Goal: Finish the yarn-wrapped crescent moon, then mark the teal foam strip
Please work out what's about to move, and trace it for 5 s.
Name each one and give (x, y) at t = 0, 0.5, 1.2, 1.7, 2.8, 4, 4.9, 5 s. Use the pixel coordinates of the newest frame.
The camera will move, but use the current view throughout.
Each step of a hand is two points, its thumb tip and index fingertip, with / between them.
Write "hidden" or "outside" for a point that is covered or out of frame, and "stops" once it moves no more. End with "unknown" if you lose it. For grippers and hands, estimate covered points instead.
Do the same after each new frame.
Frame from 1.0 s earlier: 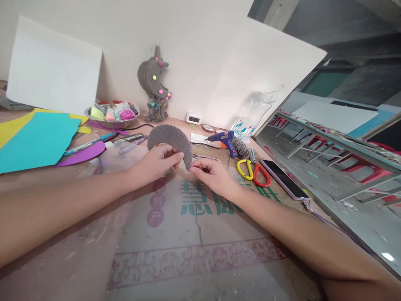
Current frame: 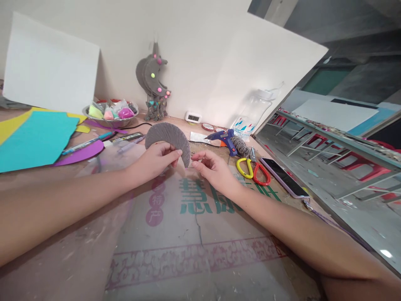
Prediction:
right hand: (193, 162)/(194, 161) (195, 161)/(197, 165) (190, 164)/(189, 172) (189, 168)/(189, 172) (188, 169)/(189, 172) (191, 169)/(192, 173) (190, 167)/(190, 170) (191, 166)/(189, 170)

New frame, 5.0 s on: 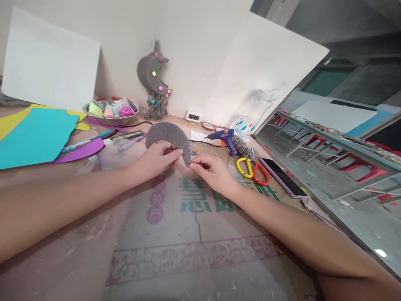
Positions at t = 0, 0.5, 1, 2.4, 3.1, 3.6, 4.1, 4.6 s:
gray yarn-wrapped crescent moon: (172, 132) (171, 132) (182, 137) (177, 130) (178, 126) (176, 119) (180, 115) (179, 119)
left hand: (183, 150)/(176, 164) (184, 150)/(175, 164) (187, 158)/(181, 165) (183, 151)/(178, 158) (183, 149)/(180, 157) (182, 146)/(179, 153) (182, 147)/(177, 153) (182, 147)/(179, 156)
right hand: (191, 164)/(189, 169) (195, 160)/(195, 164) (191, 166)/(196, 166) (191, 170)/(187, 165) (193, 167)/(188, 163) (230, 136)/(231, 139) (228, 141)/(235, 135) (226, 141)/(229, 140)

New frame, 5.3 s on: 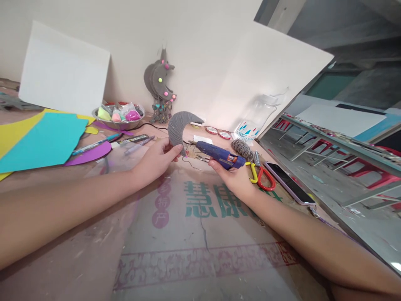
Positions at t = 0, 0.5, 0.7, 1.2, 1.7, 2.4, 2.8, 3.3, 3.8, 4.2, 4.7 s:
blue hot glue gun: (219, 154) (214, 160) (214, 160) (213, 160) (213, 160) (213, 159) stops
right hand: (210, 159)/(210, 155) (207, 166)/(211, 164) (207, 166)/(212, 167) (206, 165)/(209, 166) (206, 165)/(209, 165) (206, 165)/(209, 165) (206, 164)/(208, 163) (206, 165)/(208, 163) (206, 164)/(209, 165) (205, 165)/(208, 165) (207, 163)/(210, 162)

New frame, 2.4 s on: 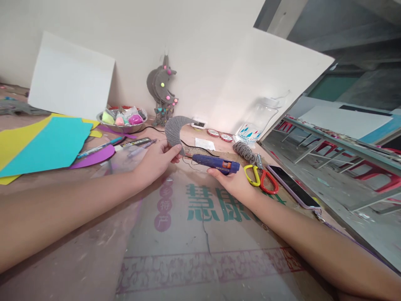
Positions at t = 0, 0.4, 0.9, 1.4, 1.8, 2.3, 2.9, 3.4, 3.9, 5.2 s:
blue hot glue gun: (215, 162) (215, 161) (216, 162) (215, 162) (215, 162) (218, 161) (216, 162) (220, 157) (232, 142) (229, 144)
right hand: (207, 168)/(210, 168) (208, 167)/(210, 166) (208, 168)/(210, 165) (208, 167)/(211, 168) (207, 168)/(210, 168) (209, 166)/(211, 165) (207, 168)/(210, 168) (212, 161)/(211, 158) (230, 144)/(232, 149) (194, 179)/(192, 171)

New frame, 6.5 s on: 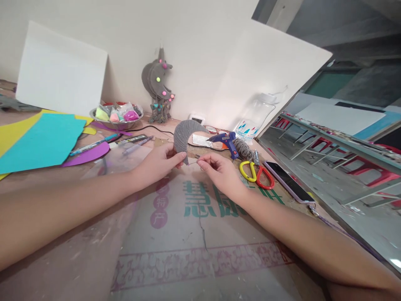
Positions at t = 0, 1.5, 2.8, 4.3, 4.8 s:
gray yarn-wrapped crescent moon: (182, 131) (184, 136) (187, 137) stops
left hand: (187, 154)/(182, 162) (191, 156)/(185, 165) (192, 158)/(185, 166) stops
right hand: (199, 161)/(199, 164) (200, 165)/(194, 158) (194, 171)/(191, 170) (194, 171)/(191, 172) (191, 172)/(191, 173)

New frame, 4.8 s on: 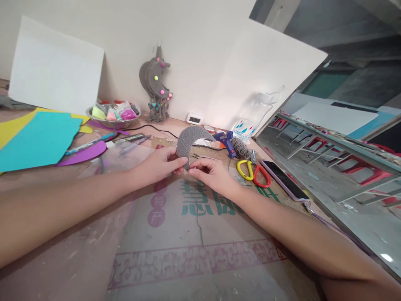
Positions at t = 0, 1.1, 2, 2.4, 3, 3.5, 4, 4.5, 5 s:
right hand: (189, 171)/(189, 172) (188, 166)/(189, 166) (204, 152)/(204, 159) (199, 158)/(197, 159) (188, 168)/(190, 171) (192, 167)/(190, 171) (189, 168)/(189, 171) (192, 165)/(191, 169) (195, 160)/(193, 165)

